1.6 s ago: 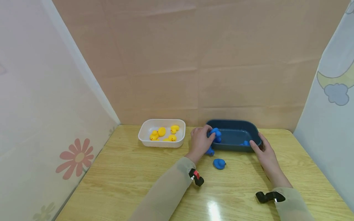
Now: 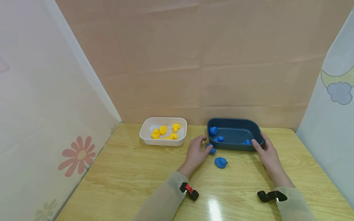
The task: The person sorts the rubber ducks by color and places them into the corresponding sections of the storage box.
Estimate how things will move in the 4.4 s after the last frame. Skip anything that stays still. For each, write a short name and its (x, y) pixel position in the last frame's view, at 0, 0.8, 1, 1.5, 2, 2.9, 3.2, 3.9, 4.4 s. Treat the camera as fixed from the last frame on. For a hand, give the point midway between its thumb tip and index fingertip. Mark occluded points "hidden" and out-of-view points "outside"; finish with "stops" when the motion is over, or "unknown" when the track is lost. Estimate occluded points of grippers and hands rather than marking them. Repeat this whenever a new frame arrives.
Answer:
blue rubber duck: (211, 150) (210, 149) (210, 149) (210, 149) (210, 149) (210, 149) (212, 148) (215, 140) (222, 135)
left hand: (213, 142) (215, 147) (215, 147) (214, 148) (215, 148) (216, 149) (218, 149) (221, 140) (229, 134)

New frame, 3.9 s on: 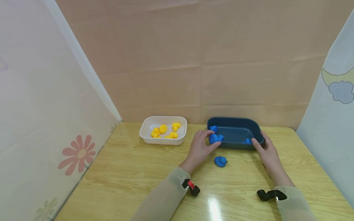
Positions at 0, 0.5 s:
blue rubber duck: (215, 139) (222, 134)
left hand: (221, 139) (229, 133)

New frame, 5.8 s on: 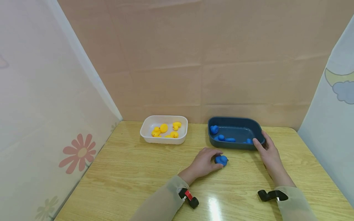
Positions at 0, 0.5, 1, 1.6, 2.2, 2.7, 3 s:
blue rubber duck: (222, 160) (222, 160) (222, 160) (223, 156) (223, 143) (225, 133) (227, 132)
left hand: (227, 161) (227, 161) (227, 161) (228, 157) (228, 144) (231, 133) (233, 131)

